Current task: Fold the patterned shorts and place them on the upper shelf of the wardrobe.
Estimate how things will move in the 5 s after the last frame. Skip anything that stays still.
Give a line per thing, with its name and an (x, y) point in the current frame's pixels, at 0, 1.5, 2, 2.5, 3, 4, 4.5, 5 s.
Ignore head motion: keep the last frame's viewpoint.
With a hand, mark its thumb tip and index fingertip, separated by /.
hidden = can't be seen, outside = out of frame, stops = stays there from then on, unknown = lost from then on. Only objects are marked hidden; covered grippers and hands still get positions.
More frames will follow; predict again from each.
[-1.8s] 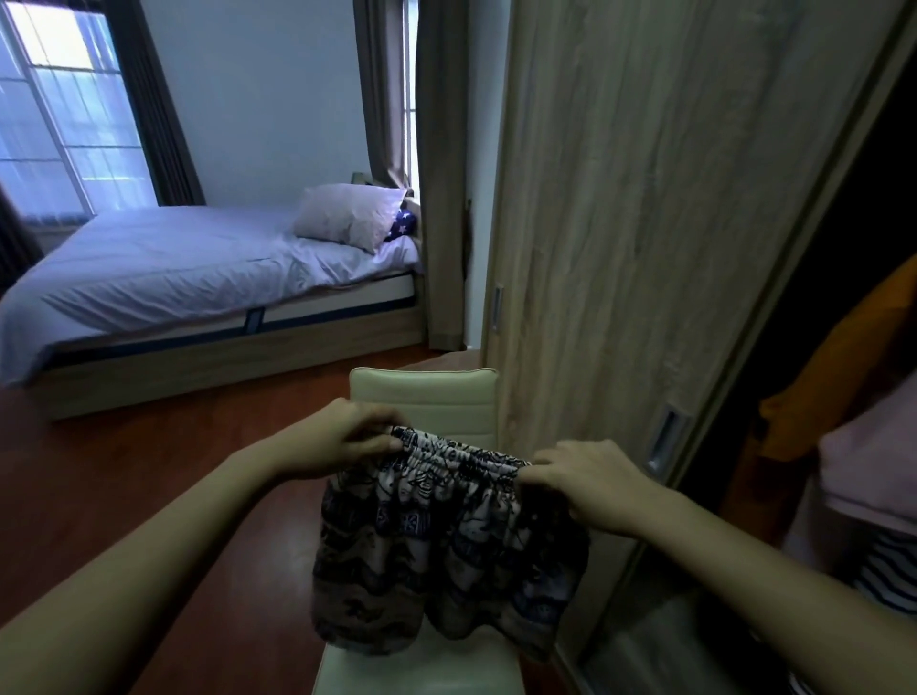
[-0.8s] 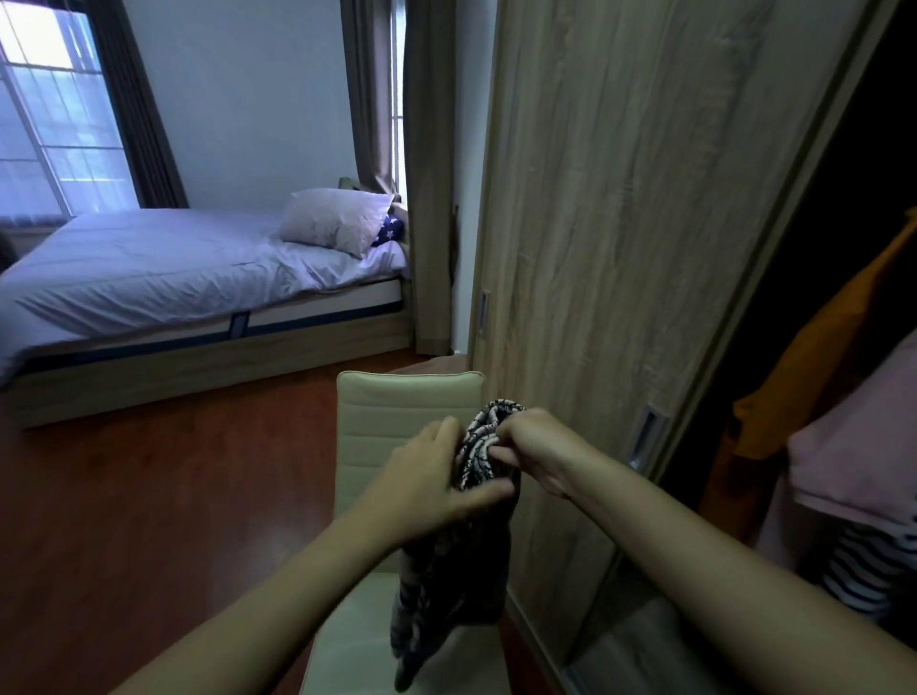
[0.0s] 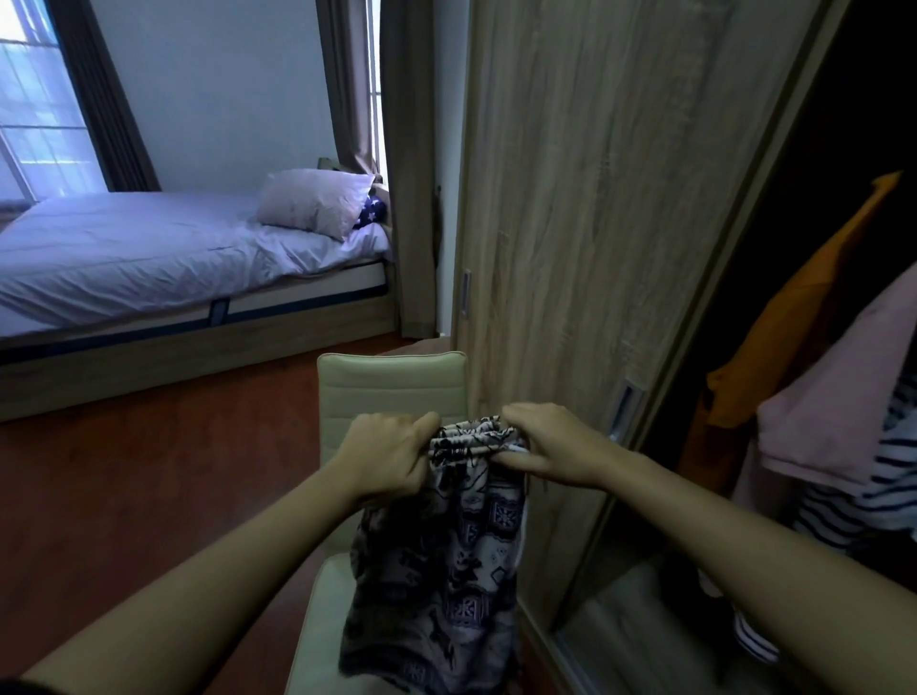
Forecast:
elephant-patterned shorts: (440, 556) (389, 594) (364, 654) (367, 659) (399, 657) (393, 653) (391, 641) (400, 650)
left hand: (425, 453)/(417, 439) (293, 535)/(271, 568) (265, 618)/(246, 661) (273, 631)/(250, 645) (388, 625)/(365, 617) (360, 613)/(341, 598) (354, 595)/(355, 576) outside/(422, 667)
right hand: (489, 454)/(505, 439) (486, 549)/(481, 546) (441, 605)/(448, 586) (471, 579)/(480, 584) (429, 656)/(453, 618) (428, 681)/(457, 620) (437, 621)/(447, 633) (469, 624)/(450, 642)

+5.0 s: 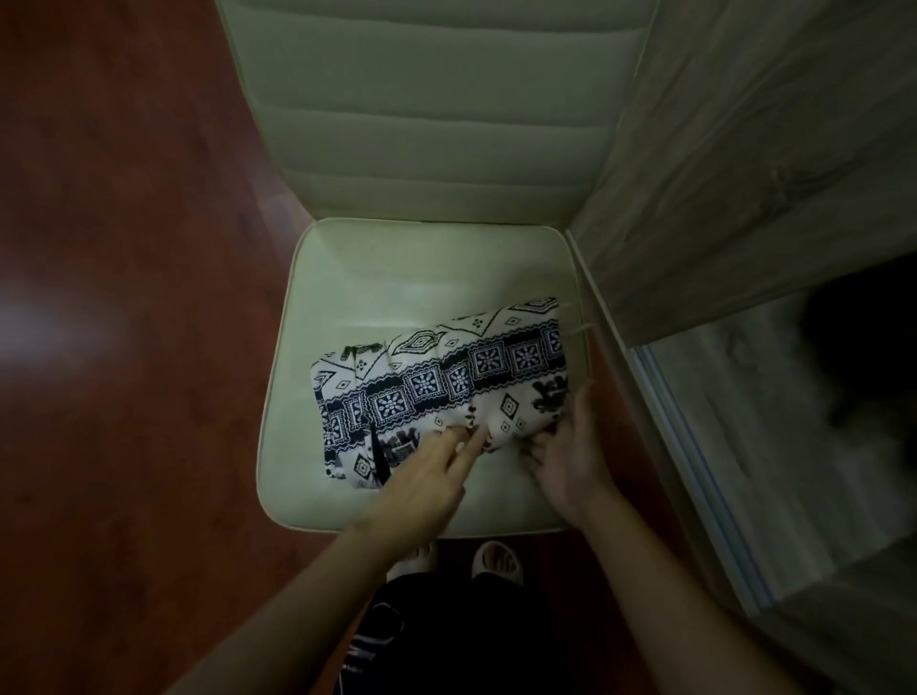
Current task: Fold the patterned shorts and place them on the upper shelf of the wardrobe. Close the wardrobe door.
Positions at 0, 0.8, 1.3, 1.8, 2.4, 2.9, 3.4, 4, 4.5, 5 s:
elephant-patterned shorts: (440, 390) (452, 411) (452, 412) (509, 273) hidden hidden hidden hidden hidden hidden
wooden sliding wardrobe door: (752, 158) (752, 158) (752, 158) (752, 158) (752, 158) (752, 158) (752, 158) (752, 158) (752, 158) outside
left hand: (460, 483)/(478, 421) (328, 394)/(325, 414) (383, 434)/(356, 420) (362, 248)/(314, 167) unknown
right hand: (575, 378)/(527, 384) (564, 393)/(579, 394) (512, 432)/(560, 397) (716, 277)/(781, 193) unknown

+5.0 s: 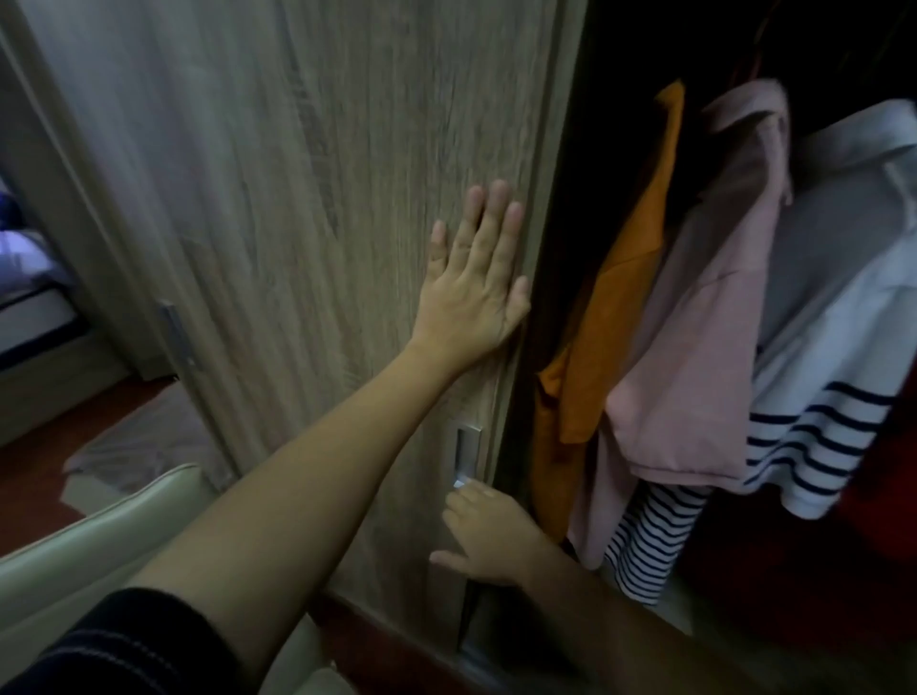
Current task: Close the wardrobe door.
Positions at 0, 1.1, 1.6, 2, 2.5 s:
wooden sliding wardrobe door: (330, 272) (508, 309) (836, 303) outside outside
left hand: (522, 273)/(505, 202) (712, 344)/(747, 267) outside outside outside
right hand: (429, 546)/(447, 503) (568, 597)/(573, 579) (731, 648)/(727, 619) outside/(908, 677) outside

